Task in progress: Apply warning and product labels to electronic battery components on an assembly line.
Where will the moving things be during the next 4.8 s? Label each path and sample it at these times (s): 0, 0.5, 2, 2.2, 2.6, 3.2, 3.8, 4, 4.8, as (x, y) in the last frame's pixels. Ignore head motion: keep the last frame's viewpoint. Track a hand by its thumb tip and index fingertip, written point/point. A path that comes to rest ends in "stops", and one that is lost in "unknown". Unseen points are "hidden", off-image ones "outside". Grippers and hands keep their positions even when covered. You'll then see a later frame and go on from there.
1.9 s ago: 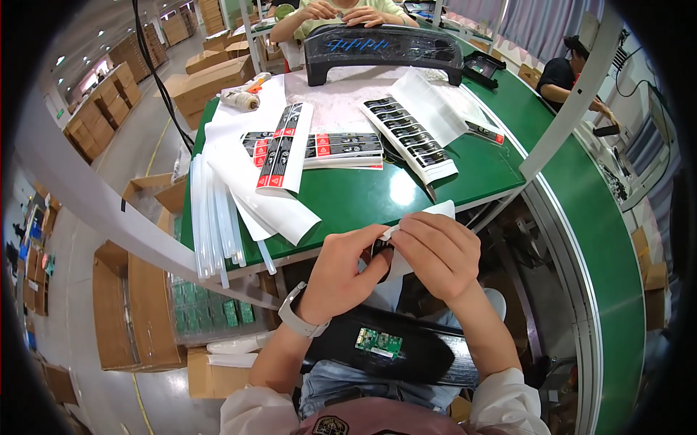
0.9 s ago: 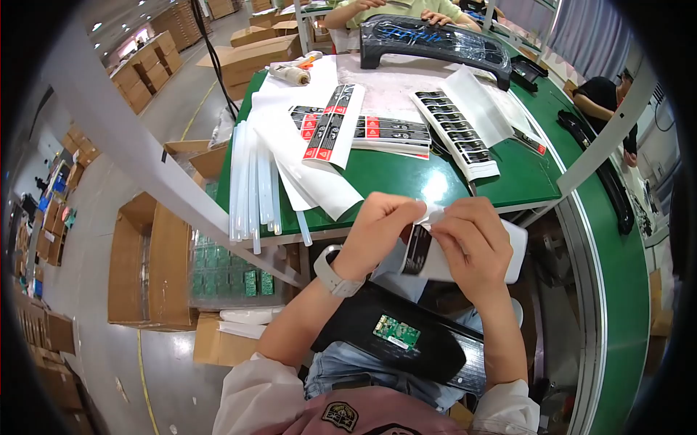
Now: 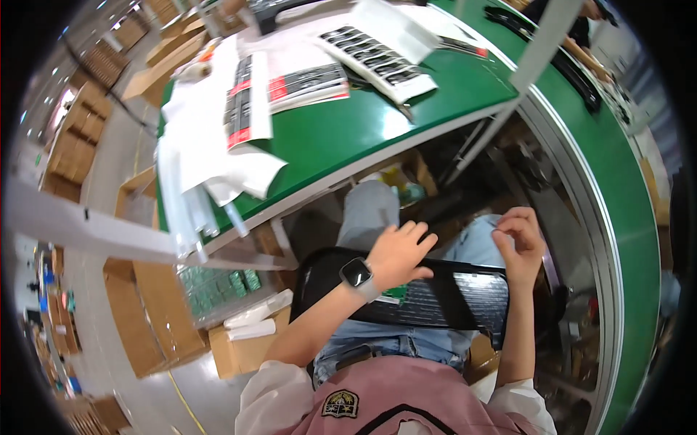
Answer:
long black plastic housing with circuit board: (403, 294) (425, 261) (423, 265) (422, 265) (428, 262) (432, 261) (425, 251) (437, 259) (625, 176)
black product label: (484, 211) (513, 266) (456, 278) (456, 279) (455, 278) (456, 278) (458, 263) (453, 262) hidden
left hand: (429, 267)/(430, 240) (382, 256)/(388, 246) (437, 278)/(432, 275) (437, 279)/(432, 275) (436, 271)/(415, 267) (436, 272)/(415, 268) (429, 256)/(421, 255) (426, 258)/(414, 257) (416, 292)/(407, 294)
right hand: (493, 236)/(500, 231) (530, 283)/(535, 278) (486, 283)/(495, 282) (486, 283)/(494, 282) (485, 282)/(492, 282) (482, 282)/(492, 284) (504, 269)/(494, 246) (501, 267)/(491, 244) (641, 190)/(646, 192)

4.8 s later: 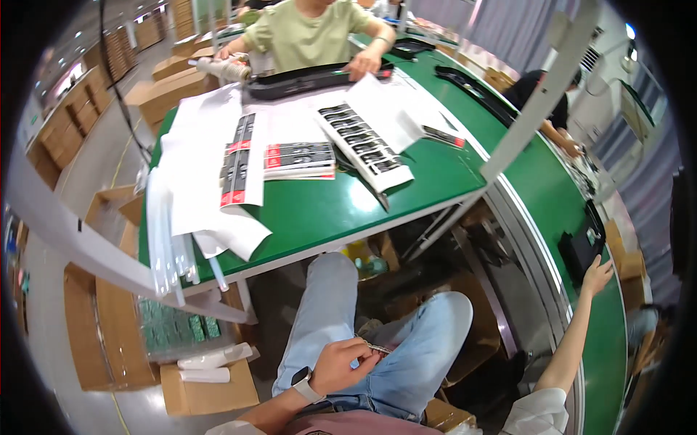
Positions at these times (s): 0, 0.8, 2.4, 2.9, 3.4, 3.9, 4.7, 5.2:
long black plastic housing with circuit board: (584, 246) (577, 151) (577, 151) (577, 151) (577, 151) (577, 151) (577, 151) hidden
sheet of red and black warning labels: (241, 160) (247, 161) (354, 279) (358, 273) (271, 155) (265, 167) (261, 172) (259, 174)
red and black warning label: hidden hidden (362, 282) (365, 276) (405, 302) (395, 296) (390, 260) (366, 293)
left hand: (375, 358)/(366, 359) (395, 367)/(384, 367) (359, 331)/(356, 328) (359, 312)/(350, 327) (269, 147)/(274, 163) (325, 185)/(324, 176) (346, 319)/(351, 312) (354, 335)/(358, 328)
right hand: (600, 255)/(605, 256) (274, 190)/(251, 171) (372, 329)/(371, 316) (375, 327)/(373, 311) (419, 322)/(426, 324) (407, 310)/(409, 307) (367, 290)/(384, 271) (365, 316)/(373, 294)

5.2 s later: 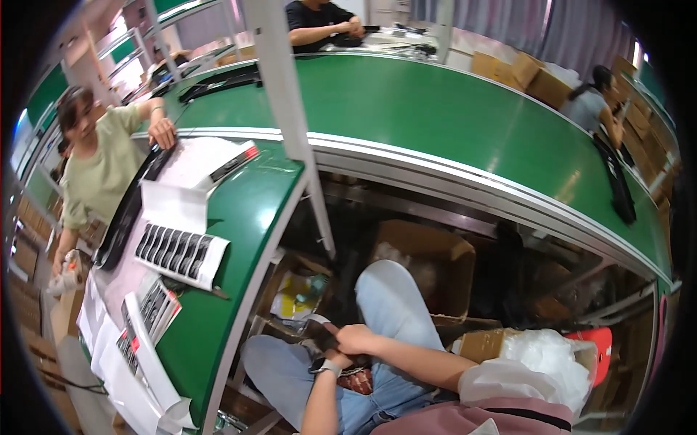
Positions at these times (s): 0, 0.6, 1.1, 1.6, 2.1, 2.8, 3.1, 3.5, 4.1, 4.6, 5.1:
red and black warning label: (319, 328) (323, 339) (324, 341) (323, 341) (325, 343) (326, 344) (326, 343) (326, 343) (326, 343) (325, 342) (498, 161)
right hand: (337, 346)/(326, 323) (337, 348)/(335, 340) (339, 349)/(335, 339) (341, 348)/(335, 338) (341, 348)/(336, 339) (341, 348)/(336, 339) (341, 347)/(335, 338) (342, 346)/(336, 337) (342, 346)/(337, 337) (340, 345)/(336, 336) (507, 222)/(521, 198)

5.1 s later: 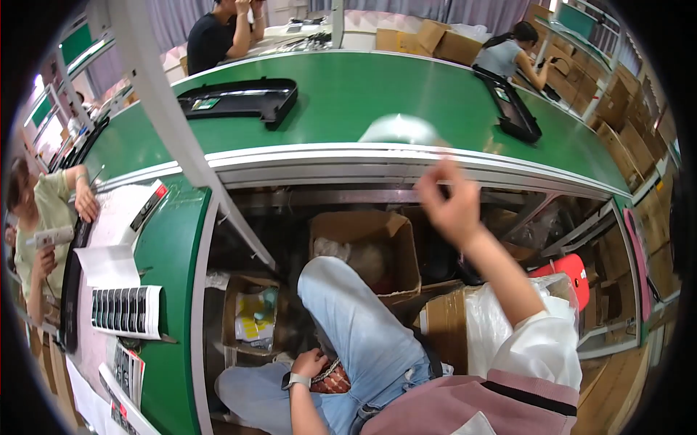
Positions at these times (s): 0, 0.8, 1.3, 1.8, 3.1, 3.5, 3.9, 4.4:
long black plastic housing with circuit board: (510, 105) (523, 112) (525, 114) (425, 172) (281, 419) (295, 408) (297, 405) (302, 402)
red and black warning label: (401, 130) hidden hidden hidden (282, 426) (296, 427) stops
left hand: (328, 358)/(322, 354) (317, 355)/(312, 354) (273, 311)/(278, 309) (350, 308)/(303, 287) outside outside outside outside

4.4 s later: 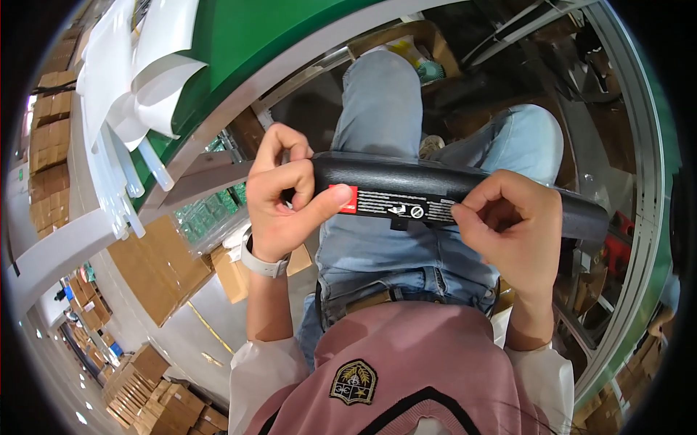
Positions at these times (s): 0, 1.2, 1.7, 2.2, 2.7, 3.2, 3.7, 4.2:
long black plastic housing with circuit board: (430, 190) (445, 161) stops
black product label: hidden hidden outside outside outside outside hidden (609, 181)
left hand: (349, 199)/(293, 206) (359, 100)/(347, 122) (491, 17)/outside outside outside outside (611, 30)/(588, 35) (593, 204)/(584, 189)
right hand: (460, 211)/(473, 215) (510, 111)/(523, 102) outside outside outside unknown

